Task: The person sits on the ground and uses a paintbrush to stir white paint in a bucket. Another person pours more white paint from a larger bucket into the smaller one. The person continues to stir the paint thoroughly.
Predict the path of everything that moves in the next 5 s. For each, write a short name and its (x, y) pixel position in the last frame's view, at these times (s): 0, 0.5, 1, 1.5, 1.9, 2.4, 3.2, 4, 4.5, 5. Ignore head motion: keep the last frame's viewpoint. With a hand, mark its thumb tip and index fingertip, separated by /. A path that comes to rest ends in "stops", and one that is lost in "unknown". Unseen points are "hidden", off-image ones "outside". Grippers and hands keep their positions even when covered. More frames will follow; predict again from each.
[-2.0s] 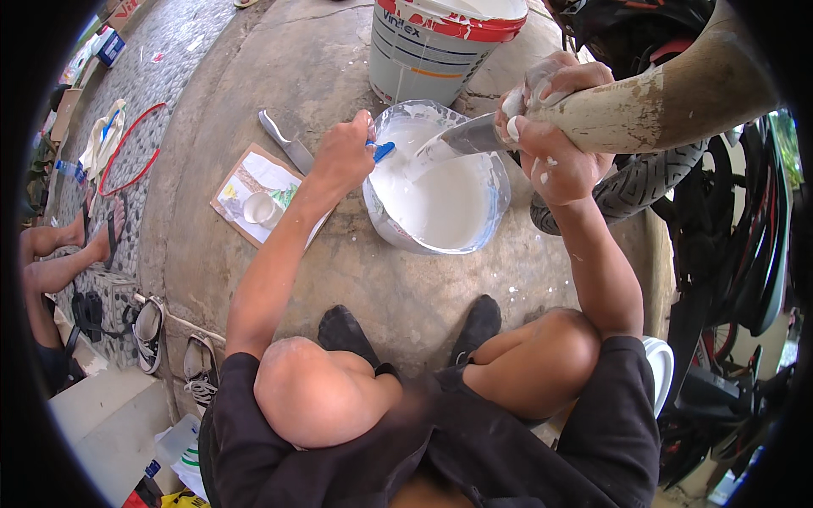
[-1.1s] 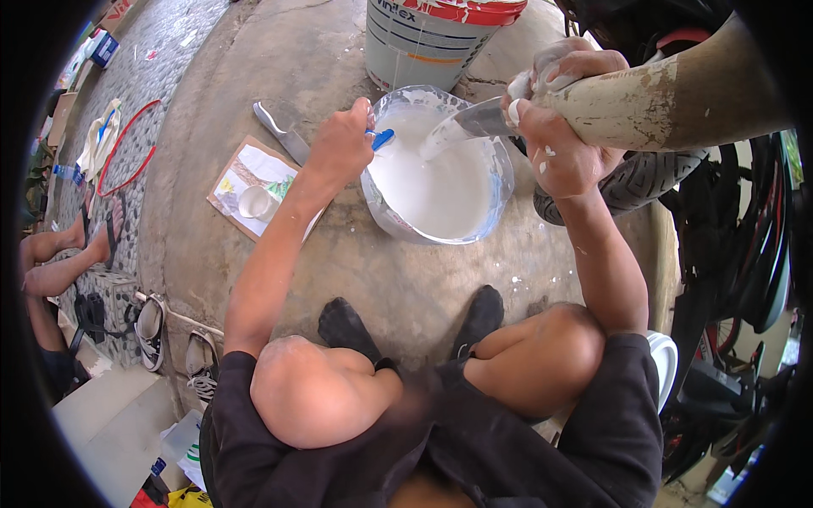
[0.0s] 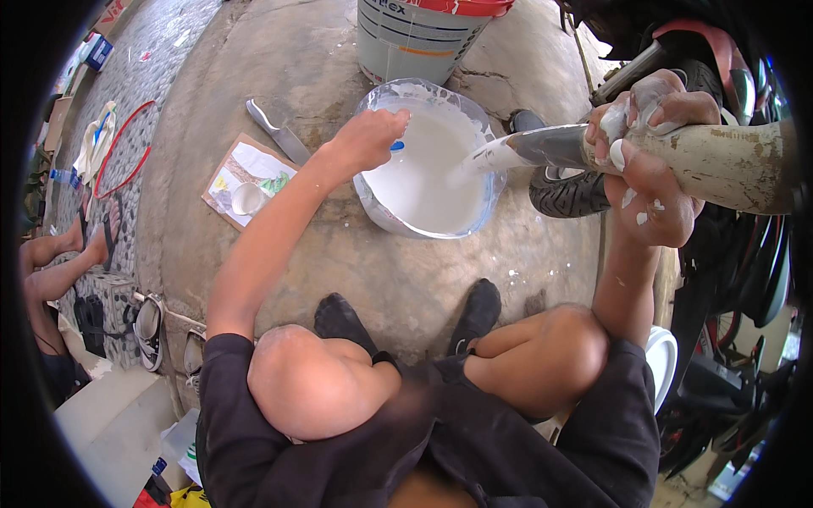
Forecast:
long paint-coated stirring pole: (610, 149) (609, 153) (613, 149) (594, 156) (615, 153) (627, 156) (631, 165) (617, 155) (564, 127) (541, 125)
blue-handled paintbrush with white paint: (396, 145) (385, 131) (391, 131) (368, 134) (387, 104) (387, 102) (410, 104) (401, 129) (369, 141) (362, 132)
left hand: (386, 138)/(392, 126) (379, 117)/(378, 100) (380, 118)/(375, 104) (358, 146)/(358, 140) (362, 132)/(369, 125) (372, 134)/(379, 132) (391, 131)/(404, 121) (373, 155)/(384, 141) (351, 164)/(359, 146) (351, 155)/(357, 139)
right hand: (630, 157)/(656, 111) (636, 164)/(651, 114) (635, 153)/(648, 106) (645, 150)/(656, 117) (642, 153)/(655, 113) (644, 147)/(664, 118) (650, 155)/(668, 122) (628, 140)/(649, 121) (597, 112)/(616, 64) (579, 106)/(594, 54)

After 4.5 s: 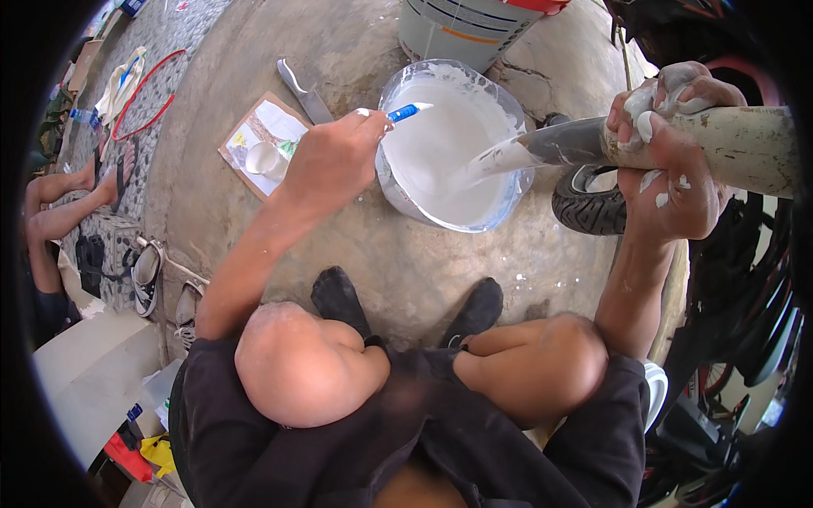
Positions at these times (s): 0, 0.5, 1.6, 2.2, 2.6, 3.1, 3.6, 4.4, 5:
long paint-coated stirring pole: (616, 140) (592, 131) (592, 121) (598, 98) (600, 117) (607, 116) (604, 120) (611, 110) (583, 127)
blue-handled paintbrush with white paint: (400, 114) (395, 103) (400, 101) (411, 101) (407, 102) (405, 102) (406, 103) (408, 104) (402, 107)
left hand: (377, 135)/(389, 118) (379, 125)/(388, 110) (378, 124)/(387, 112) (387, 120)/(391, 115) stops
right hand: (655, 132)/(683, 86) (638, 120)/(664, 69) (637, 106)/(668, 56) (626, 94)/(648, 54) (640, 97)/(658, 67) (631, 98)/(646, 81) (630, 108)/(654, 76) (621, 116)/(658, 70) (584, 146)/(577, 132)

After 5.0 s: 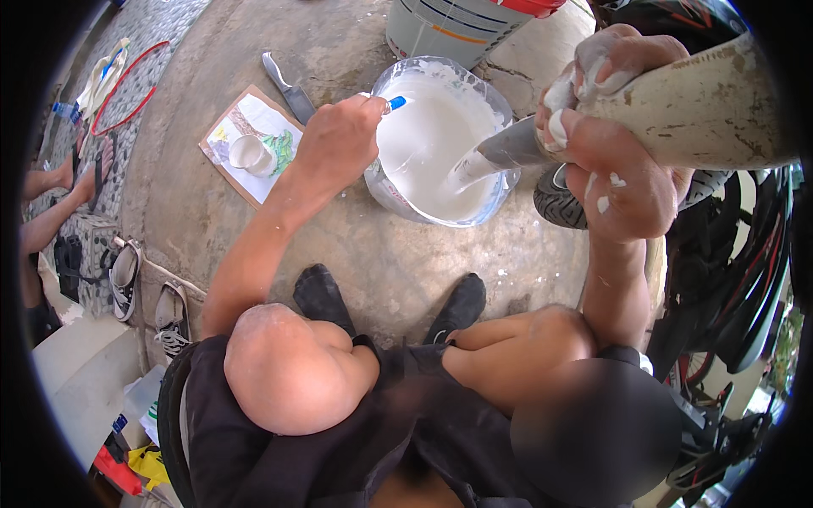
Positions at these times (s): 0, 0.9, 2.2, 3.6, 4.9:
long paint-coated stirring pole: (584, 127) (603, 114) (597, 108) (655, 142) (662, 145)
blue-handled paintbrush with white paint: (394, 104) (398, 99) (396, 97) (384, 108) (406, 136)
left hand: (378, 118)/(382, 111) (376, 109)/(377, 106) (376, 108)/(376, 108) (369, 116)/(370, 100) (385, 128)/(387, 127)
right hand: (585, 143)/(578, 131) (620, 81)/(632, 74) (603, 75)/(633, 53) unknown

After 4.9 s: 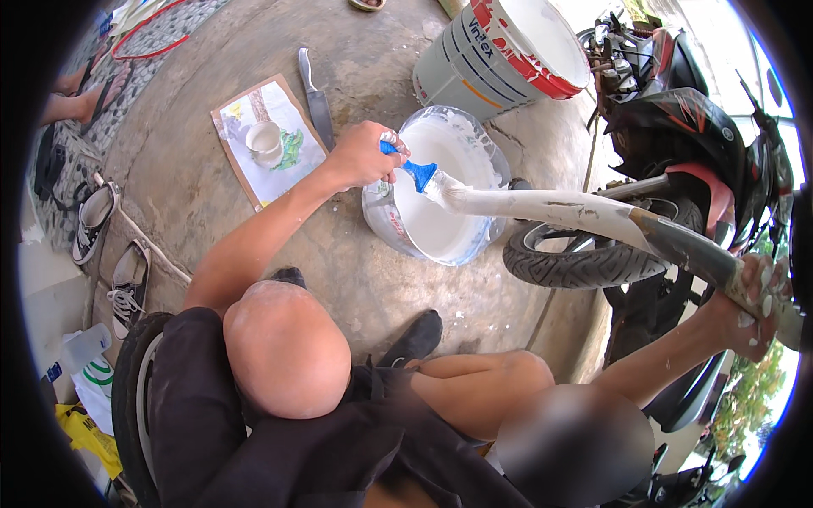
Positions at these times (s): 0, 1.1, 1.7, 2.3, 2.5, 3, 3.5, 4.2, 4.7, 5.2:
long paint-coated stirring pole: (629, 225) (635, 219) (636, 216) (641, 228) (647, 226) (637, 240) (696, 260) (707, 282) (683, 174) (652, 144)
blue-handled paintbrush with white paint: (417, 171) (442, 200) (429, 176) (416, 173) (410, 171) (419, 167) (406, 169) (405, 164) (405, 163) (393, 155)
left hand: (401, 159)/(402, 159) (395, 198)/(405, 193) (396, 178)/(401, 171) (397, 173)/(397, 167) (391, 171)/(390, 168) (391, 157)/(392, 157) (379, 161)/(380, 160) (380, 160)/(383, 159) (382, 159)/(382, 156) (375, 150)/(365, 136)
right hand: (768, 304)/(778, 287) (748, 239)/(749, 241) (758, 258)/(760, 246) (760, 275)/(764, 255) (747, 283)/(765, 265) (748, 293)/(753, 289) (767, 339)/(770, 338) (750, 346)/(760, 345) unknown

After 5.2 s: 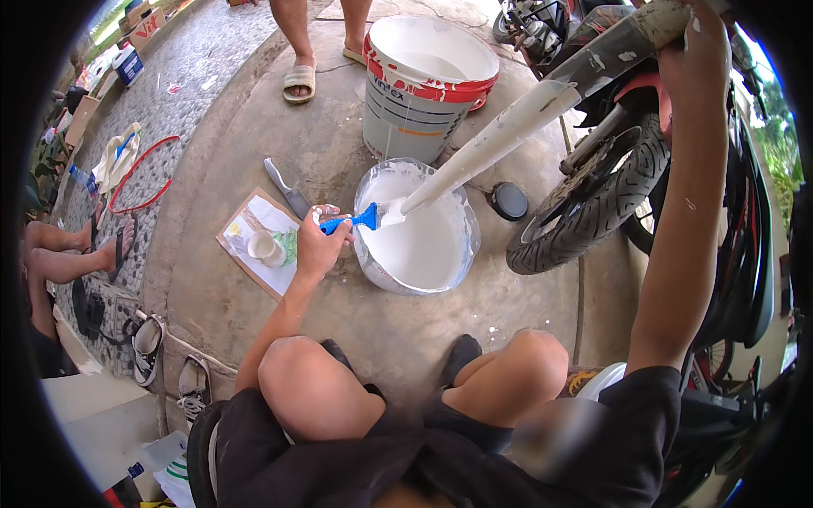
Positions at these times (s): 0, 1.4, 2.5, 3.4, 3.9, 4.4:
blue-handled paintbrush with white paint: (363, 218) (362, 229) (205, 283) hidden hidden hidden
small clear plastic paint bucket: (415, 229) (414, 237) (309, 246) hidden hidden hidden
left hand: (345, 221)/(335, 213) (364, 219)/(349, 237) (205, 273)/(215, 296) unknown
right hand: outside (470, 251)/(476, 260) (466, 229)/(476, 231) unknown

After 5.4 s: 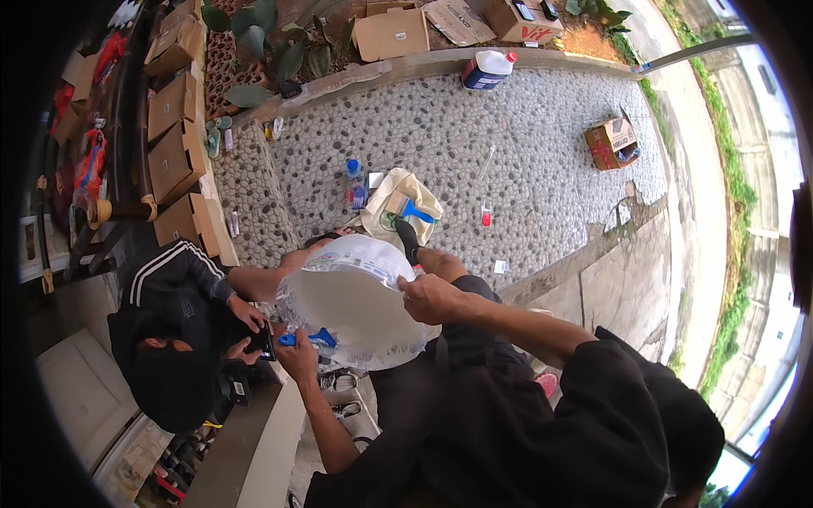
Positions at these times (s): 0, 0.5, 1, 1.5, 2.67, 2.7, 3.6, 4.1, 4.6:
blue-handled paintbrush with white paint: (318, 338) (313, 331) (322, 323) (372, 283) (462, 255) (463, 255) (456, 239) (448, 217) (455, 222)
small clear plastic paint bucket: (356, 305) (346, 294) (358, 285) (400, 243) (455, 221) (456, 222) (439, 205) (428, 184) (434, 192)
left hand: (297, 330)/(300, 338) (291, 323)/(294, 332) (301, 314)/(302, 322) (354, 280)/(358, 287) (454, 258)/(454, 258) (455, 258)/(455, 258) (449, 249)/(453, 249) (443, 227)/(447, 227) (449, 231)/(449, 230)
right hand: (412, 303)/(408, 289) (404, 286)/(403, 279) (414, 268)/(412, 260) (446, 222)/(439, 212) (475, 187)/(461, 182) (475, 187)/(461, 182) (442, 167)/(435, 169) (435, 146)/(420, 149) (435, 150)/(419, 153)

